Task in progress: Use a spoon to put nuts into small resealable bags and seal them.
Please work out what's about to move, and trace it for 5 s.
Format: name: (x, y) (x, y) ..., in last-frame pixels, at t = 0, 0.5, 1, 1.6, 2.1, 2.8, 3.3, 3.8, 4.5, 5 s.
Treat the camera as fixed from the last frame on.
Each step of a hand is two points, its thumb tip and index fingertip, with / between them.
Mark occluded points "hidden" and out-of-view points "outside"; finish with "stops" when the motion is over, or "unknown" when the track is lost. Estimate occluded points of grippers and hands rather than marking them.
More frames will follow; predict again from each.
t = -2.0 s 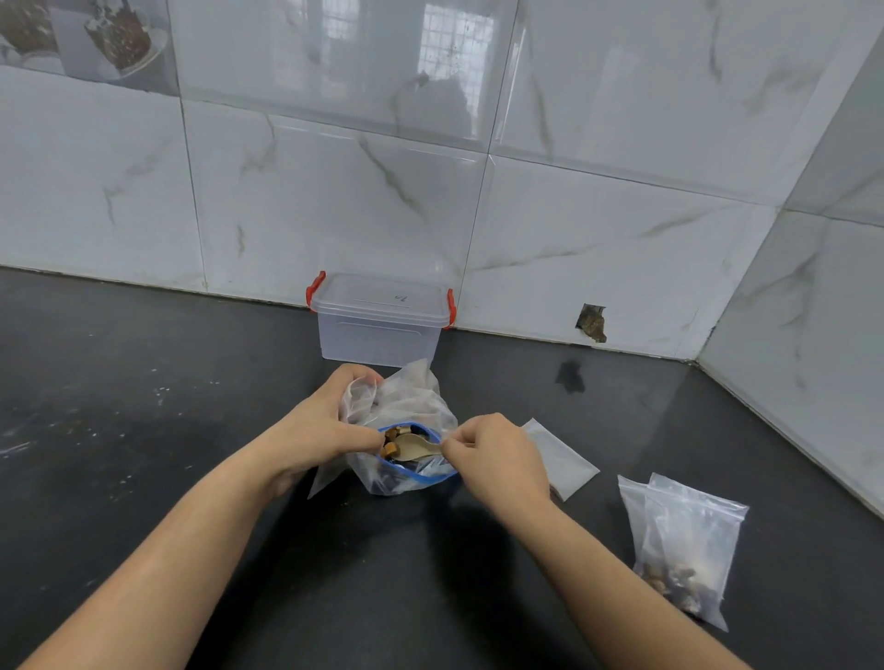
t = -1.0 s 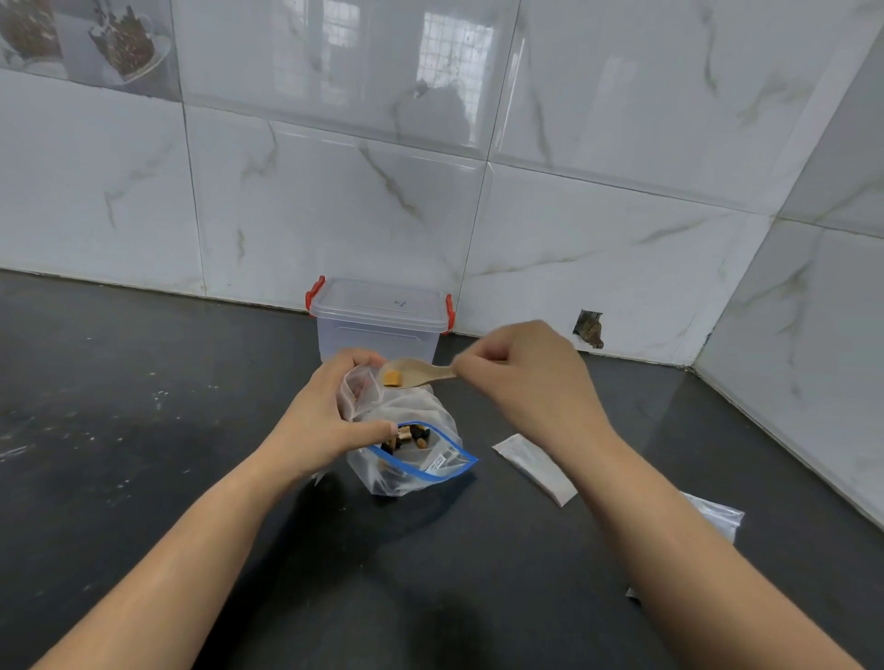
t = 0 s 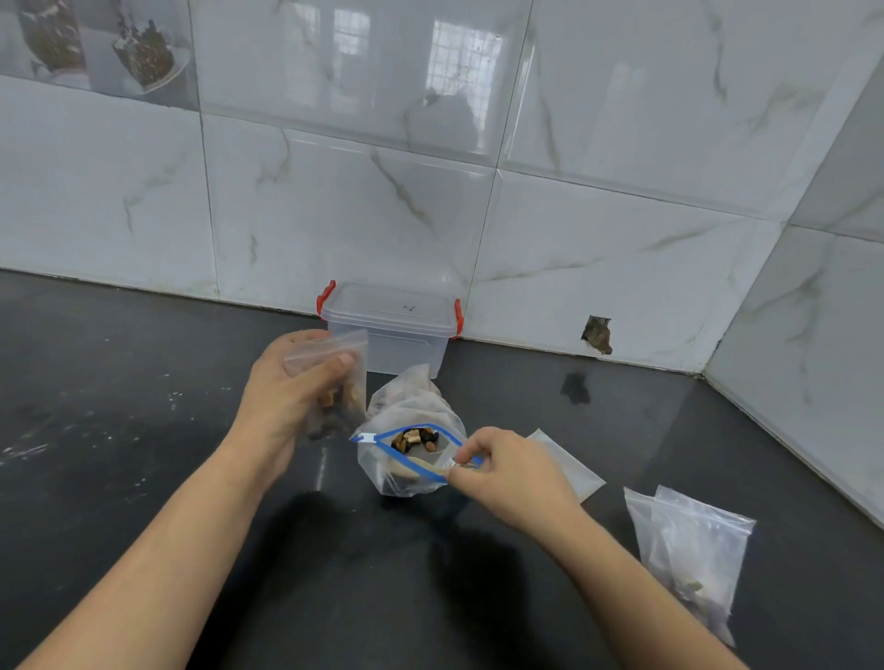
wooden spoon: (439, 468) (463, 466) stops
small clear resealable bag: (333, 384) (368, 382) (441, 432) (449, 440) (450, 445) (462, 454) (457, 468) (461, 460) (674, 569) (699, 594)
left hand: (361, 361)/(340, 334) (374, 336)/(373, 355) (445, 395)/(444, 398) (433, 395)/(442, 407) (439, 404)/(442, 401) (448, 420)/(452, 418) (457, 434)/(466, 430) (448, 419)/(449, 429) (618, 503)/(623, 512) (668, 532)/(666, 531)
right hand: (447, 464)/(455, 462) (430, 379)/(425, 377) (476, 398)/(464, 403) (483, 400)/(471, 406) (472, 415)/(474, 423) (465, 421)/(466, 426) (450, 428)/(453, 431) (494, 427)/(489, 431) (691, 512)/(689, 519) (732, 548)/(733, 553)

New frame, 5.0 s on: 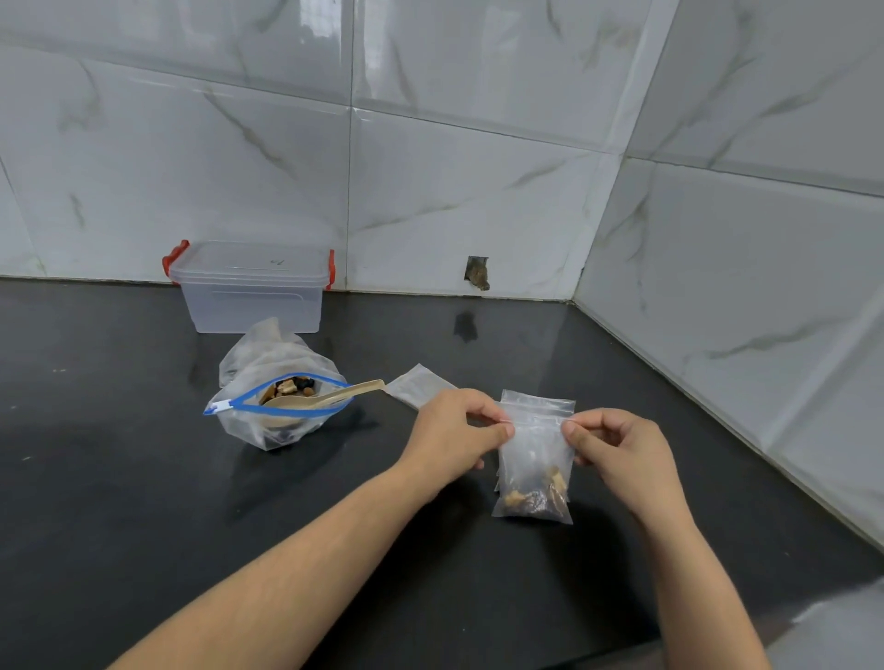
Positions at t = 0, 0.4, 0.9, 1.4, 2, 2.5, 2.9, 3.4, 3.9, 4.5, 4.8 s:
small clear resealable bag: (418, 387) (418, 387) (421, 399) (383, 344) (293, 313) (291, 286) (295, 289) (305, 322) (274, 294) (256, 330) (241, 319)
left hand: (512, 424)/(511, 424) (513, 419)/(508, 410) (411, 370)/(422, 359) (295, 316)/(313, 297) (273, 315)/(287, 311) (309, 328)/(316, 321) (308, 337)/(327, 330) (293, 348)/(288, 359) (279, 329)/(283, 344) (282, 355)/(277, 286) (266, 331)/(251, 301)
right hand: (562, 427)/(561, 431) (564, 418)/(570, 416) (434, 377)/(431, 369) (425, 353)/(413, 348) (329, 332)/(353, 308) (300, 346)/(313, 331) (310, 345)/(313, 343) (339, 339)/(331, 353) (310, 314)/(293, 318) (286, 322)/(258, 318) (286, 304)/(273, 299)

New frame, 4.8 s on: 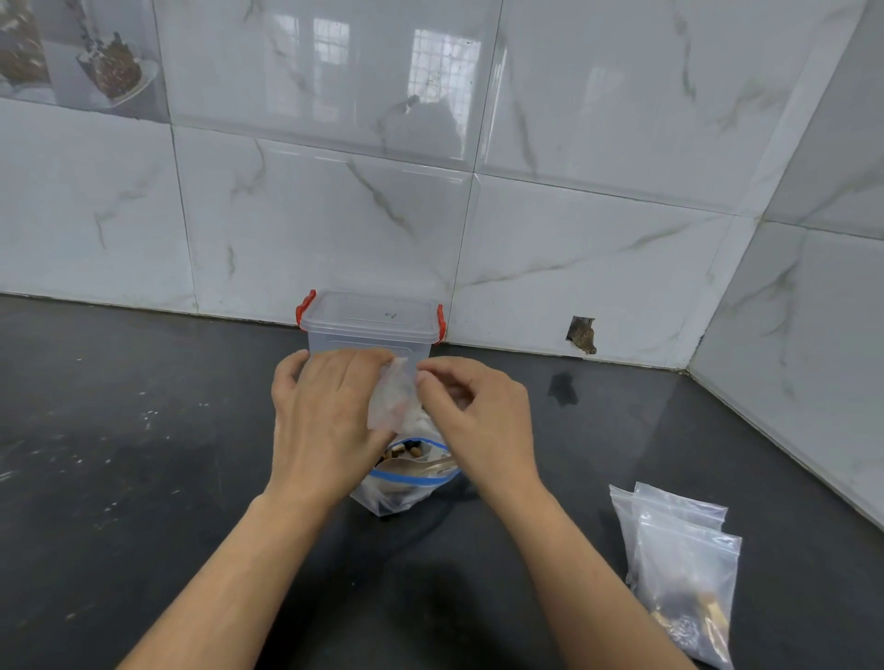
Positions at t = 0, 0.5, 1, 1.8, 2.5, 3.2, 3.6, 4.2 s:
wooden spoon: (421, 467) (416, 464) (407, 450) (400, 447) (407, 464) (444, 470) (465, 449) hidden
large plastic bag with blue zipper: (406, 467) (396, 456) (386, 455) (380, 456) (381, 463) (392, 461) (393, 460) (382, 475)
small clear resealable bag: (394, 395) (364, 419) (348, 410) (355, 411) (351, 409) (359, 409) stops
left hand: (397, 397)/(386, 365) (397, 455)/(366, 411) (384, 440)/(364, 426) (382, 459)/(380, 424) (375, 460)/(391, 422) (393, 449)/(379, 401) (402, 434)/(375, 379) (400, 431)/(377, 368)
right hand: (423, 374)/(409, 368) (429, 447)/(434, 447) (434, 442)/(433, 433) (426, 479)/(419, 468) (423, 460)/(413, 466) (461, 457)/(456, 475) (490, 440)/(477, 449) (375, 377)/(366, 376)

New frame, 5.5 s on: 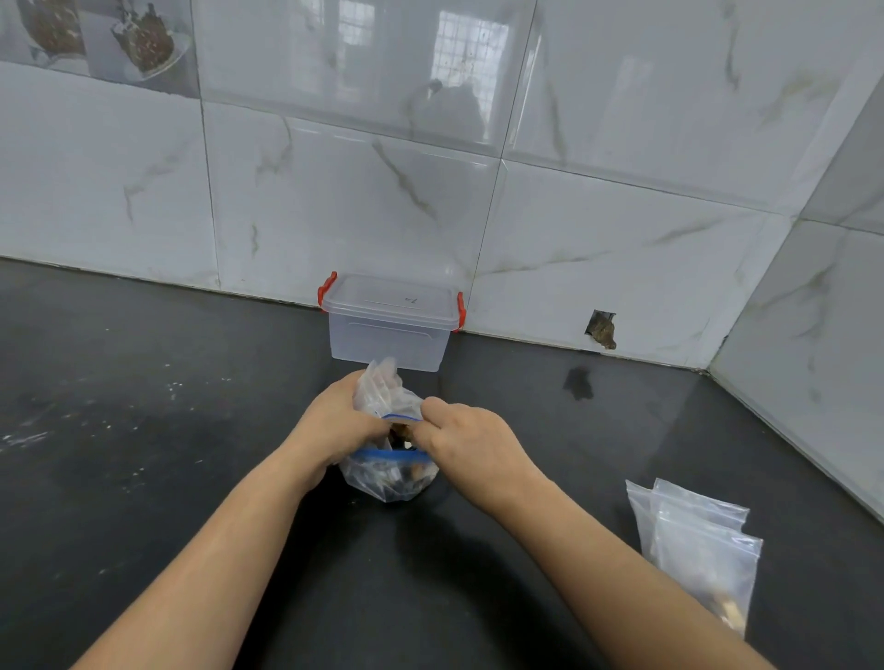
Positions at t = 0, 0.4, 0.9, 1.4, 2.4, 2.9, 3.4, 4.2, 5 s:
wooden spoon: hidden hidden (430, 430) (433, 464) (450, 471) (488, 420) (465, 431) (429, 448) (434, 501)
large plastic bag with blue zipper: (389, 449) (387, 450) (398, 450) (404, 450) (404, 455) (419, 452) (406, 469) stops
small clear resealable bag: (372, 391) (370, 393) (376, 395) (383, 389) (377, 392) (378, 386) (382, 384) (370, 416) (379, 411)
left hand: (395, 428)/(396, 389) (393, 442)/(403, 401) (395, 446)/(394, 381) (399, 431)/(405, 371) (399, 428)/(393, 376) (427, 420)/(404, 349) (430, 412)/(411, 355) (387, 474)/(382, 376) (378, 457)/(376, 353)
right hand: (451, 462)/(438, 452) (441, 431)/(436, 446) (489, 473)/(473, 463) (449, 459)/(441, 468) (466, 462)/(457, 469) (514, 411)/(502, 420) (408, 369)/(395, 366) (494, 497)/(478, 483) (450, 482)/(435, 486)

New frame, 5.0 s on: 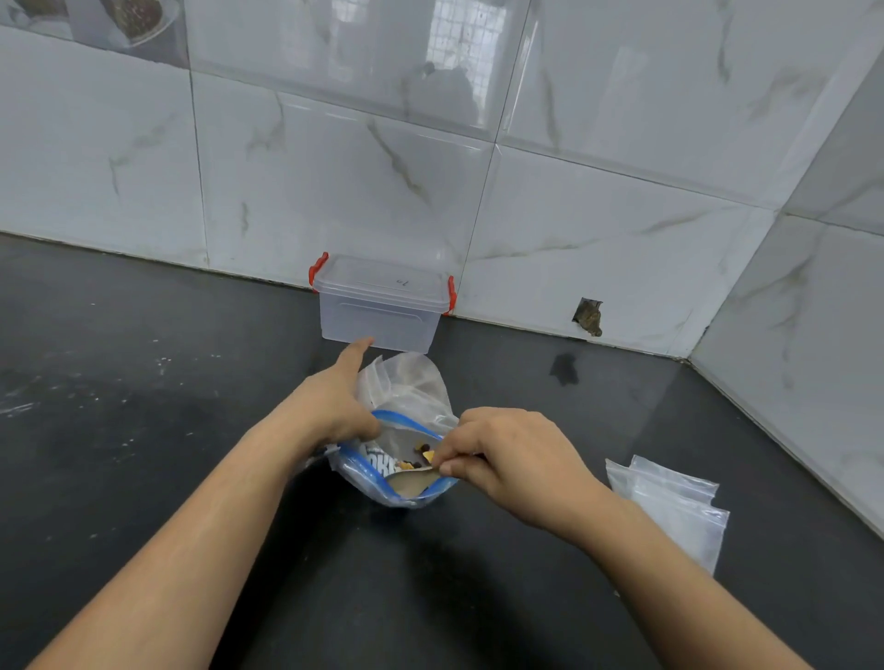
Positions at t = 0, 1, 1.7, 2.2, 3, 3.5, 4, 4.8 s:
wooden spoon: (421, 472) (424, 430) (431, 425) (433, 450) (411, 496) (458, 458) (482, 442) (409, 360)
large plastic bag with blue zipper: (398, 442) (398, 431) (402, 429) (406, 419) (403, 439) (422, 427) (437, 424) (439, 431)
small clear resealable bag: (369, 388) (375, 377) (379, 379) (358, 371) (370, 370) (381, 377) (389, 377) (396, 374)
left hand: (368, 432)/(367, 332) (378, 418)/(380, 346) (385, 422)/(388, 381) (378, 403)/(377, 372) (401, 402)/(391, 368) (406, 425)/(409, 369) (422, 420)/(420, 359) (429, 410)/(419, 347)
right hand: (437, 455)/(422, 458) (460, 450)/(452, 452) (485, 452)/(471, 462) (452, 462)/(454, 465) (426, 486)/(416, 494) (481, 448)/(467, 455) (506, 426)/(494, 439) (428, 327)/(415, 331)

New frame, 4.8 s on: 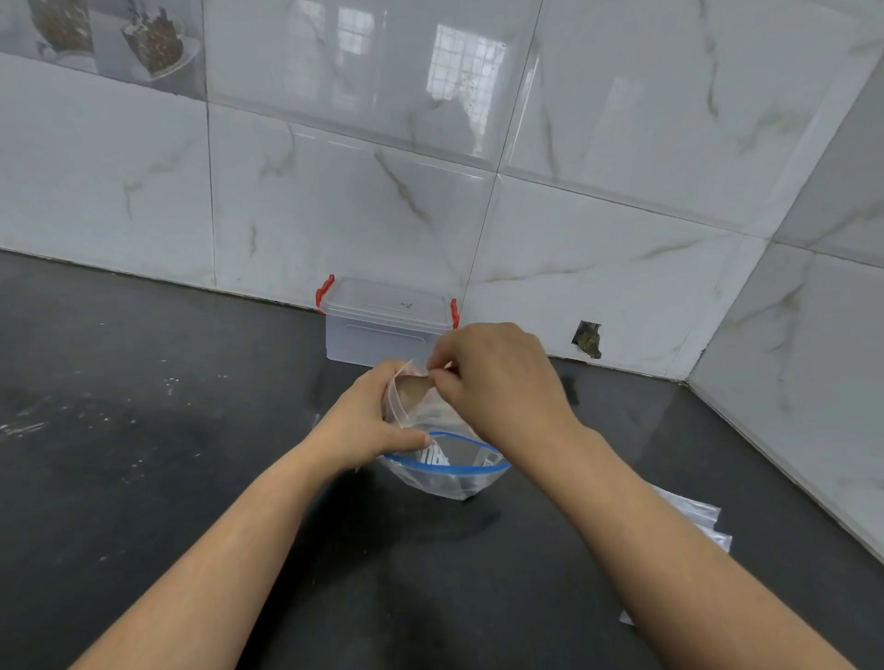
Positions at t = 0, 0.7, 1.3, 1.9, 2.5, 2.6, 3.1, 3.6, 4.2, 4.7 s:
wooden spoon: (418, 384) (430, 417) (437, 439) (445, 445) (438, 430) (434, 427) (448, 437) (434, 459) (481, 462) (504, 414)
large plastic bag with blue zipper: (445, 453) (435, 449) (429, 451) (431, 452) (421, 446) (419, 442) (424, 445) (422, 445) (443, 451) (442, 440)
small clear resealable bag: (403, 397) (398, 384) (404, 397) (398, 393) (396, 392) (390, 392) (387, 396) (385, 383) (401, 392) (402, 393)
left hand: (435, 432)/(426, 370) (420, 410)/(411, 375) (428, 433)/(426, 413) (419, 426)/(419, 399) (424, 430)/(423, 395) (415, 430)/(419, 395) (410, 440)/(416, 399) (419, 414)/(414, 388) (424, 423)/(422, 393) (434, 426)/(411, 396)
right hand: (437, 352)/(424, 356) (522, 518)/(518, 503) (477, 516)/(475, 479) (468, 444)/(463, 460) (450, 436)/(450, 425) (451, 436)/(445, 429) (483, 445)/(467, 439) (459, 469)/(433, 468) (516, 472)/(490, 465) (546, 408)/(517, 416)

